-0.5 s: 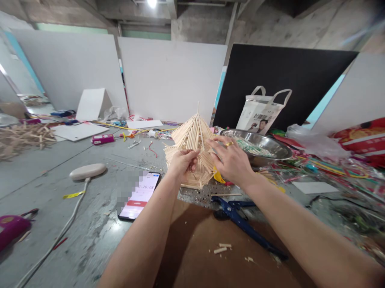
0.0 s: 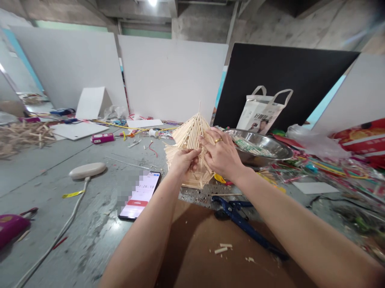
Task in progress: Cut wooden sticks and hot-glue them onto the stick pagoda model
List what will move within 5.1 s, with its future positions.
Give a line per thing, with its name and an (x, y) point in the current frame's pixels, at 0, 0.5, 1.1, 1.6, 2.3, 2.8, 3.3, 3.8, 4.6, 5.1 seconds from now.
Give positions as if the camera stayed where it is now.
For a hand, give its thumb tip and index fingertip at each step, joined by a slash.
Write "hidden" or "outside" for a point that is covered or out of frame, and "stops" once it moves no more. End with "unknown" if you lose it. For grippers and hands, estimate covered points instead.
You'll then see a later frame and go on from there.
left hand: (202, 149)/(196, 155) (202, 147)/(197, 155) (201, 147)/(196, 157) (195, 147)/(195, 153) (196, 144)/(195, 151) (198, 146)/(197, 151) (198, 145)/(197, 151) (198, 146)/(197, 152) (209, 169)/(212, 169) (207, 214)/(211, 215)
right hand: (207, 151)/(198, 137) (207, 151)/(199, 134) (205, 151)/(200, 135) (199, 149)/(200, 134) stops

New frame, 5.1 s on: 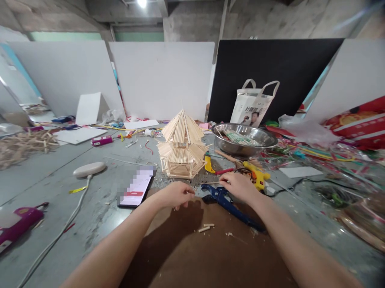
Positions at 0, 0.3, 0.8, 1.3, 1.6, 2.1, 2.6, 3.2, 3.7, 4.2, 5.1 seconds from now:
long wooden stick: (213, 182) (213, 182) (213, 182) (215, 184) (214, 156) (190, 145) (188, 144) (186, 145) stops
left hand: (193, 196)/(197, 198) (200, 213)/(208, 216) (206, 230)/(210, 230) unknown
right hand: (222, 182)/(220, 185) (212, 224)/(210, 221) (212, 207)/(212, 210) (220, 182)/(219, 183) (221, 168)/(219, 167) (189, 147)/(191, 134) (188, 143)/(190, 132) (186, 144)/(186, 132) (186, 144)/(187, 132) (184, 145)/(186, 130) (185, 147)/(186, 129)

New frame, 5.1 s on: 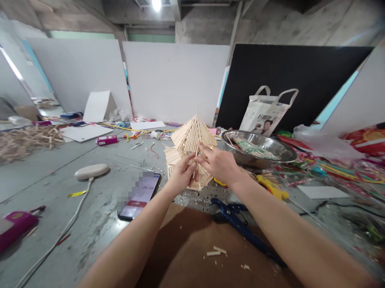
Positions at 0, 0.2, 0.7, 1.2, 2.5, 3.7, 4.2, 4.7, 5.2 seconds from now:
blue pipe cutter: (237, 220) (237, 220) (237, 220) (237, 220) (234, 218) (264, 214) (241, 214) (234, 220) (230, 225)
long wooden stick: (197, 154) (197, 155) (197, 155) (196, 154) (207, 182) (231, 234) (213, 202) (221, 212) (222, 216)
left hand: (199, 163)/(198, 155) (199, 162)/(198, 155) (199, 161)/(197, 155) (199, 158)/(198, 155) (209, 184)/(209, 189) (228, 231)/(226, 239) (211, 204)/(211, 211) (218, 213)/(214, 222) (222, 216)/(221, 227)
right hand: (197, 158)/(199, 138) (198, 159)/(199, 139) (199, 157)/(198, 139) (199, 157)/(198, 140) (243, 237)/(246, 230) (259, 225)/(237, 206) (248, 225)/(239, 203) (243, 231)/(233, 209) (238, 233)/(230, 216)

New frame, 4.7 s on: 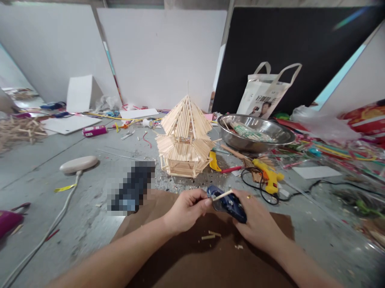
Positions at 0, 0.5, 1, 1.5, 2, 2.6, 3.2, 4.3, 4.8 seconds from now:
blue pipe cutter: (229, 204) (226, 209) (225, 208) (224, 206) (221, 203) (213, 188) (224, 207) (231, 203) (231, 203)
long wooden stick: (215, 198) (216, 202) (216, 202) (214, 201) (211, 197) (202, 184) (206, 193) hidden hidden
left hand: (212, 200)/(208, 209) (216, 203)/(215, 213) (217, 203)/(216, 213) (214, 204)/(209, 216) (208, 200)/(204, 213) (201, 187)/(199, 202) (202, 196)/(200, 201) (198, 193)/(195, 196) (201, 193)/(199, 197)
right hand: (238, 214)/(229, 194) (233, 216)/(225, 201) (232, 216)/(224, 202) (230, 216)/(224, 203) (229, 211)/(224, 202) (227, 197)/(223, 192) (227, 221)/(231, 224) (225, 175)/(223, 173) unknown

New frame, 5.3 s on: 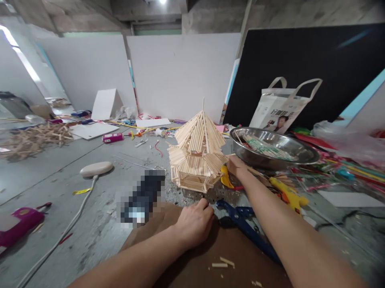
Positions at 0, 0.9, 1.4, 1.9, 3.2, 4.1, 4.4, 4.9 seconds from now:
yellow hot glue gun: (290, 195) (290, 195) (290, 195) (290, 195) (290, 195) (290, 195) (290, 195) (301, 194)
short wooden stick piece: hidden (240, 203) (239, 175) (205, 150) stops
left hand: (214, 216)/(210, 217) (239, 209)/(234, 215) (234, 179)/(227, 187) (206, 153)/(202, 161) (207, 152)/(202, 158) stops

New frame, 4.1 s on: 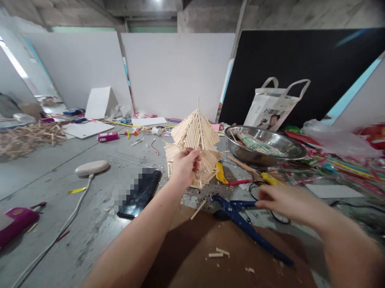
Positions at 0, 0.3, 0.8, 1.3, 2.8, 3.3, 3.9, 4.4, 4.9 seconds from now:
yellow hot glue gun: (272, 180) (272, 180) (290, 186) (328, 145) (231, 146) (232, 146) (231, 146) (233, 139) (234, 134)
right hand: (261, 204)/(266, 207) (284, 190)/(303, 204) (284, 184)/(290, 197) (294, 160)/(278, 159) (220, 154)/(217, 150) (222, 155)/(218, 151) (220, 157)/(220, 156) (221, 147)/(229, 157) (223, 141)/(228, 152)

